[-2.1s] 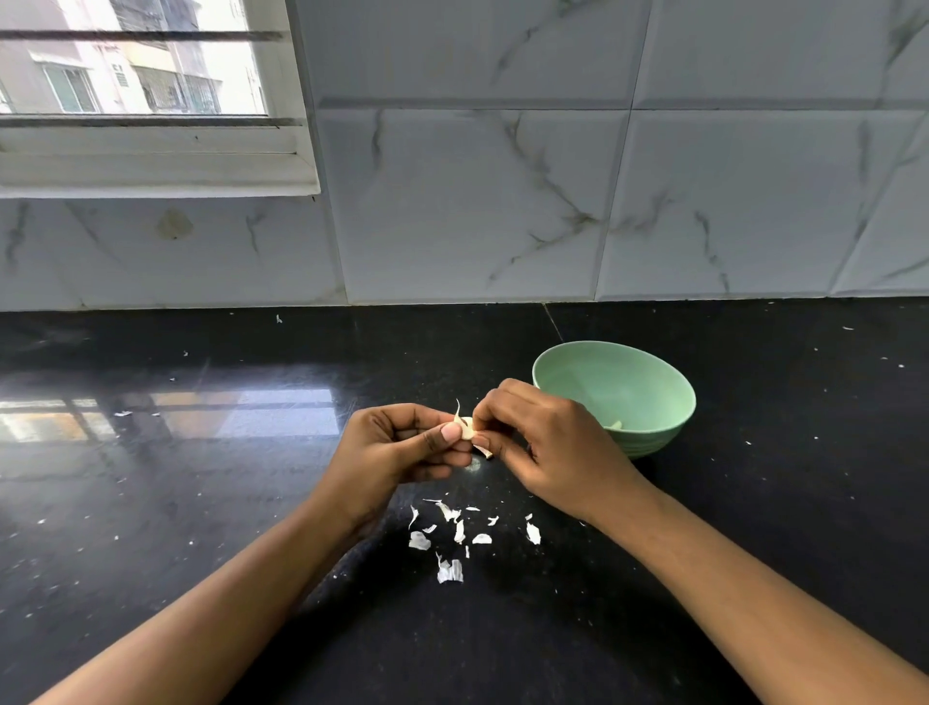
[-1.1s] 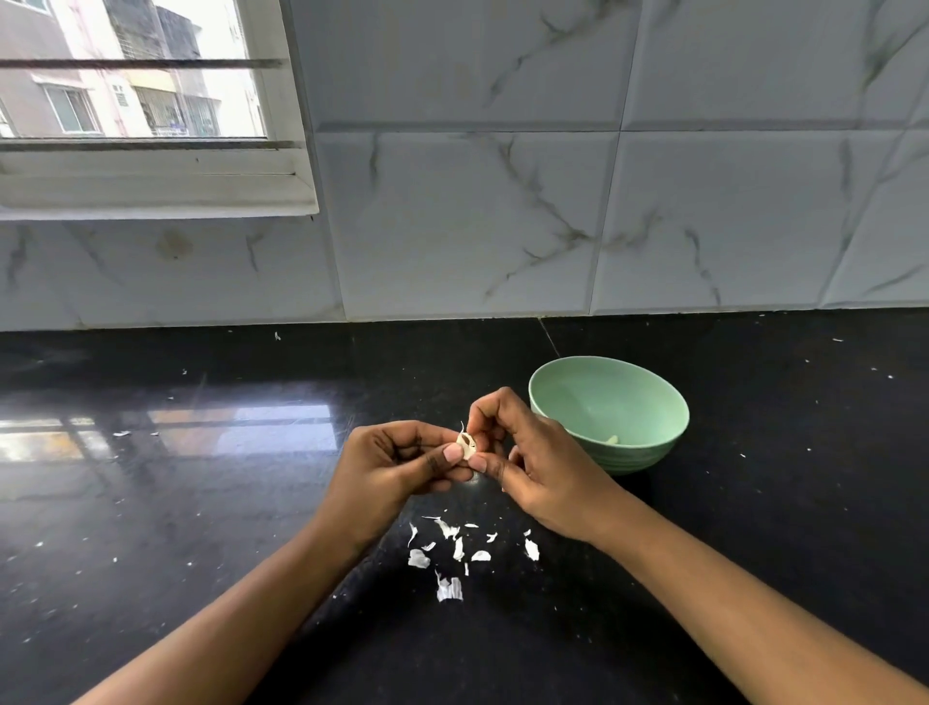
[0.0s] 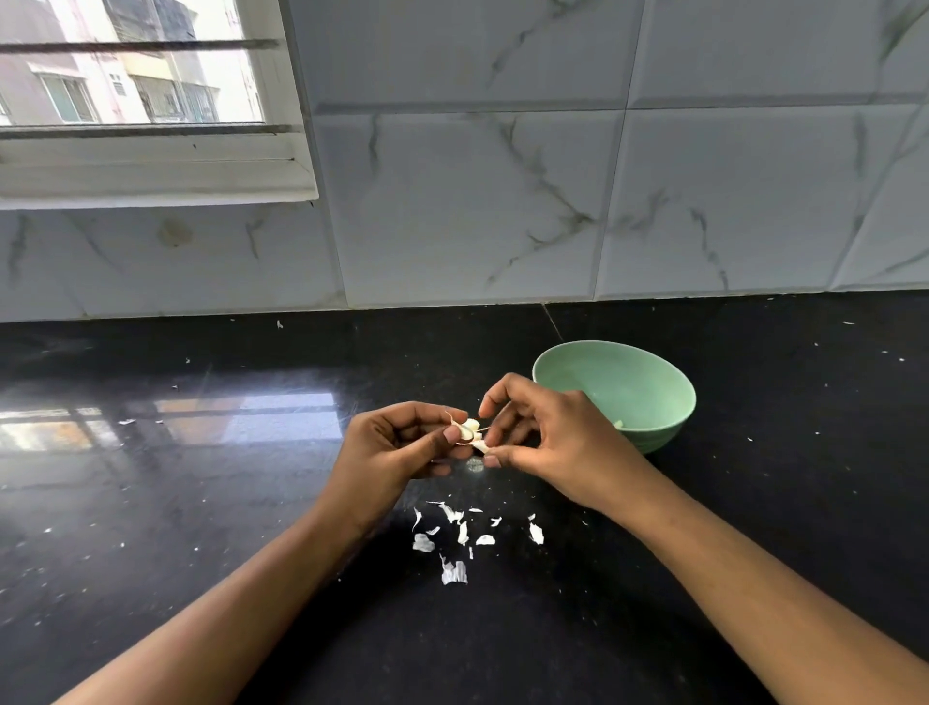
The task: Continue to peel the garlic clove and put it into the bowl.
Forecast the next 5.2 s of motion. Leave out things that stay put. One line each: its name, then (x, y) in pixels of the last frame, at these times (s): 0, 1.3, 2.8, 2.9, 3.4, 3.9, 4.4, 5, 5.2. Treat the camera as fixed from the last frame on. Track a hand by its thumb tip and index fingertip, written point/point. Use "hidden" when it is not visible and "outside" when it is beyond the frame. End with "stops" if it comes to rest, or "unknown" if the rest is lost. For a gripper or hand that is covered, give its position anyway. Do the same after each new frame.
left hand: (457, 435)/(464, 419) (471, 441)/(474, 426) (473, 448)/(466, 435) (474, 448)/(469, 433) (475, 444)/(470, 429) (473, 443)/(471, 425) (473, 442)/(467, 430) (464, 440)/(456, 429) (464, 440)/(456, 423)
right hand: (482, 460)/(483, 420) (474, 434)/(487, 391) (474, 439)/(475, 427) (474, 436)/(478, 427) (469, 432)/(485, 431) (482, 431)/(492, 426) (474, 435)/(482, 434) (496, 456)/(489, 450) (488, 462)/(488, 458)

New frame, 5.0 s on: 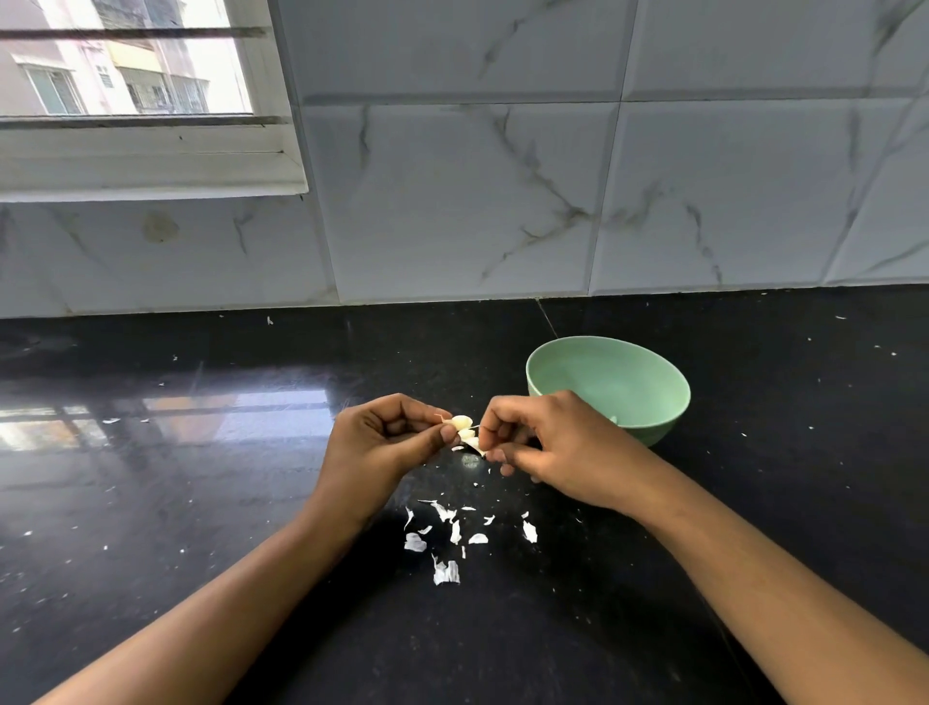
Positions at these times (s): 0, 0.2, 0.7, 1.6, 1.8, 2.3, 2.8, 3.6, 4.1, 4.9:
small garlic clove: (459, 423) (458, 424) (467, 431) (464, 425) (469, 432) (469, 435) (467, 429) (463, 429) (443, 405) (463, 432)
left hand: (456, 437)/(448, 426) (456, 437)/(448, 420) (463, 446)/(455, 433) (457, 444)/(449, 437) (465, 445)/(459, 442) (471, 449)/(459, 443) (458, 440)/(449, 432) (456, 442)/(468, 433) (438, 417)/(450, 414) (456, 432)/(457, 428)
right hand: (489, 454)/(482, 448) (480, 460)/(481, 456) (471, 428)/(476, 434) (472, 428)/(466, 430) (469, 426)/(469, 438) (472, 431)/(477, 441) (469, 431)/(474, 433) (468, 430)/(472, 437) (468, 456)/(469, 465) (472, 432)/(467, 428)

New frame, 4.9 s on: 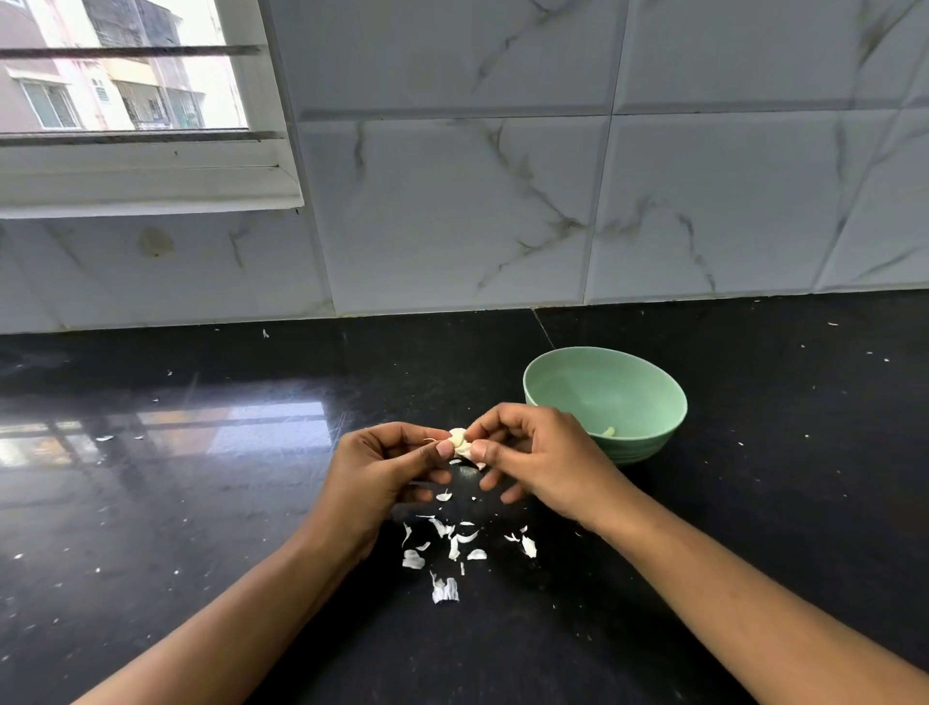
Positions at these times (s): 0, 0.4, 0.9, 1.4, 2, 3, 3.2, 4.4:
left hand: (454, 447)/(454, 442) (455, 450)/(459, 447) (457, 454)/(460, 449) (463, 460)/(458, 450) (467, 461)/(463, 455) (454, 447)/(462, 442) stops
right hand: (469, 447)/(465, 443) (464, 445)/(463, 430) (467, 450)/(480, 430) (473, 443)/(490, 422) (475, 440)/(495, 414) (472, 440)/(462, 436) (457, 444)/(456, 441) (458, 451)/(456, 432)

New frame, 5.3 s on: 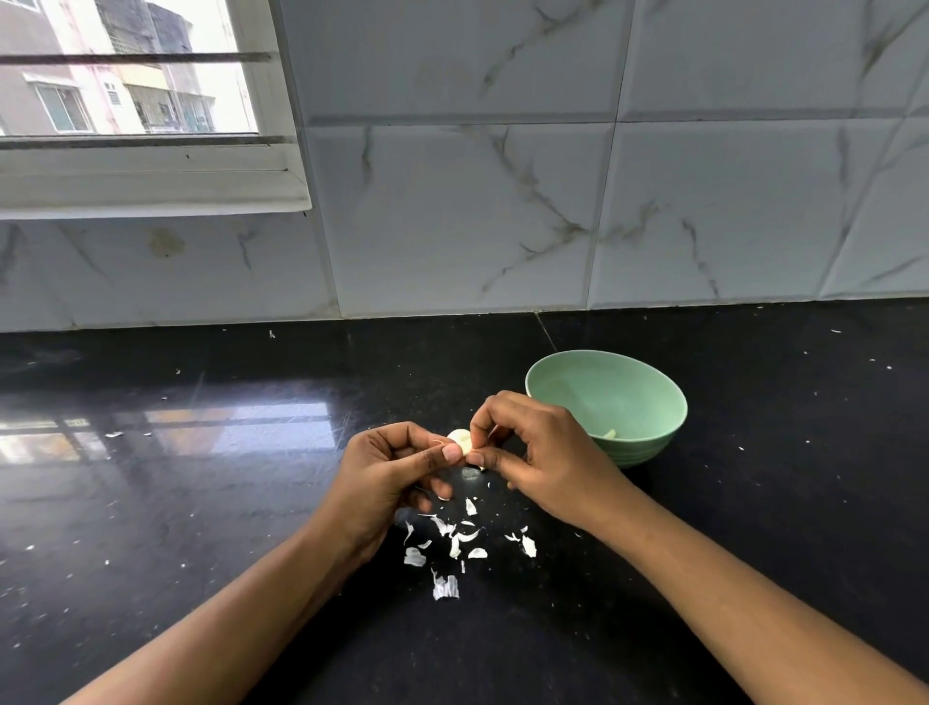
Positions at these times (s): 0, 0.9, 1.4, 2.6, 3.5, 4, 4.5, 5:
left hand: (460, 457)/(452, 457) (462, 459)/(454, 452) (459, 454)/(454, 450) (466, 449)/(466, 445) (463, 450)/(464, 445) (463, 449)/(466, 448) (470, 454)/(471, 465) (470, 462)/(474, 474)
right hand: (465, 456)/(477, 446) (469, 441)/(492, 410) (467, 441)/(484, 402) (458, 438)/(473, 396) (462, 448)/(468, 398) (467, 447)/(455, 384) (479, 458)/(445, 402) (481, 465)/(438, 418)

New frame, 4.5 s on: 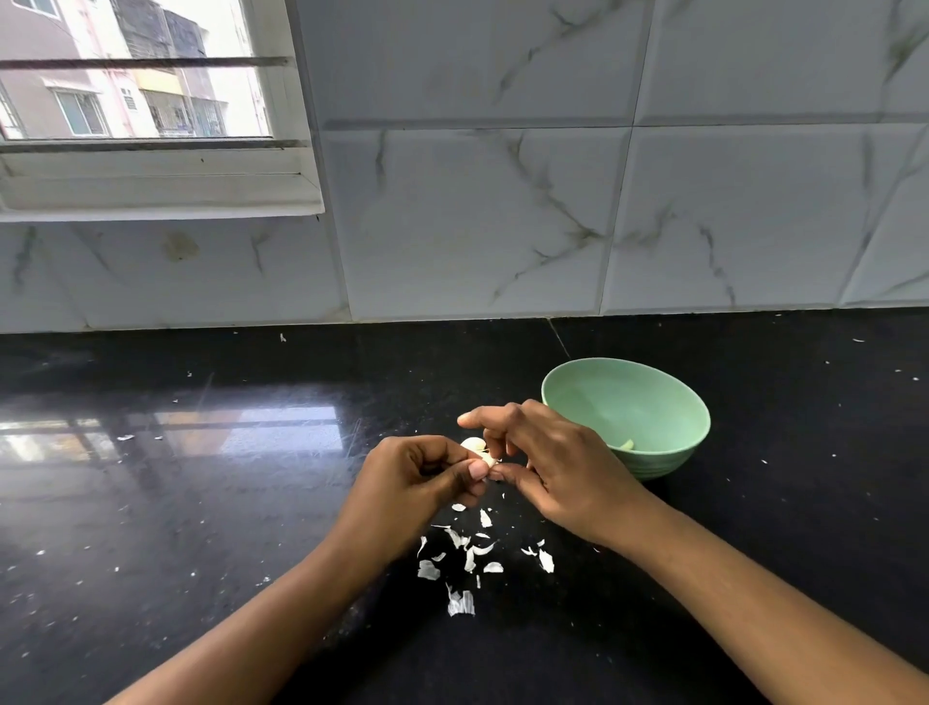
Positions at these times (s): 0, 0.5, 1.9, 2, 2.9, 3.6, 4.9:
small garlic clove: (486, 458) (484, 466) (462, 432) (465, 435) (481, 453) stops
left hand: (488, 466)/(488, 477) (488, 475)/(490, 487) (457, 434)/(474, 452) (460, 434)/(478, 454) (481, 454)/(480, 477) (476, 442)/(493, 459) (477, 464)/(490, 468)
right hand: (495, 470)/(462, 412) (497, 477)/(455, 428) (486, 461)/(474, 442) (490, 449)/(478, 419) (485, 459)/(495, 458) (483, 451)/(481, 444) (485, 455)/(474, 422)

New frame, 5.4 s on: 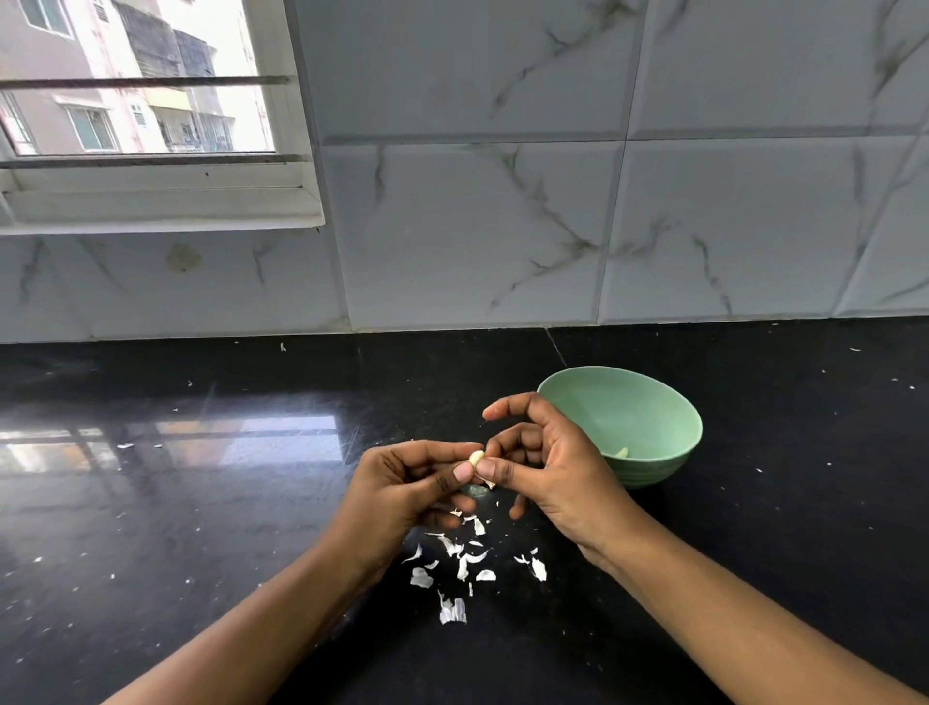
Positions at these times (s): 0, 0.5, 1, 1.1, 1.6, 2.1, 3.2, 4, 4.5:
small garlic clove: (476, 458) (475, 457) (471, 457) (470, 455) (471, 456) (467, 460) (472, 456) (452, 439) (470, 455)
left hand: (473, 476)/(484, 453) (477, 477)/(481, 450) (472, 474)/(479, 450) (472, 471)/(479, 451) (466, 467)/(479, 436) (472, 476)/(480, 454) (462, 466)/(475, 458) (445, 448)/(458, 441) (459, 464)/(471, 458)
right hand: (469, 466)/(482, 416) (473, 460)/(480, 415) (472, 468)/(473, 413) (470, 466)/(471, 413) (477, 452)/(475, 408) (468, 466)/(476, 394) (476, 456)/(469, 405) (484, 456)/(478, 407) (468, 466)/(478, 425)

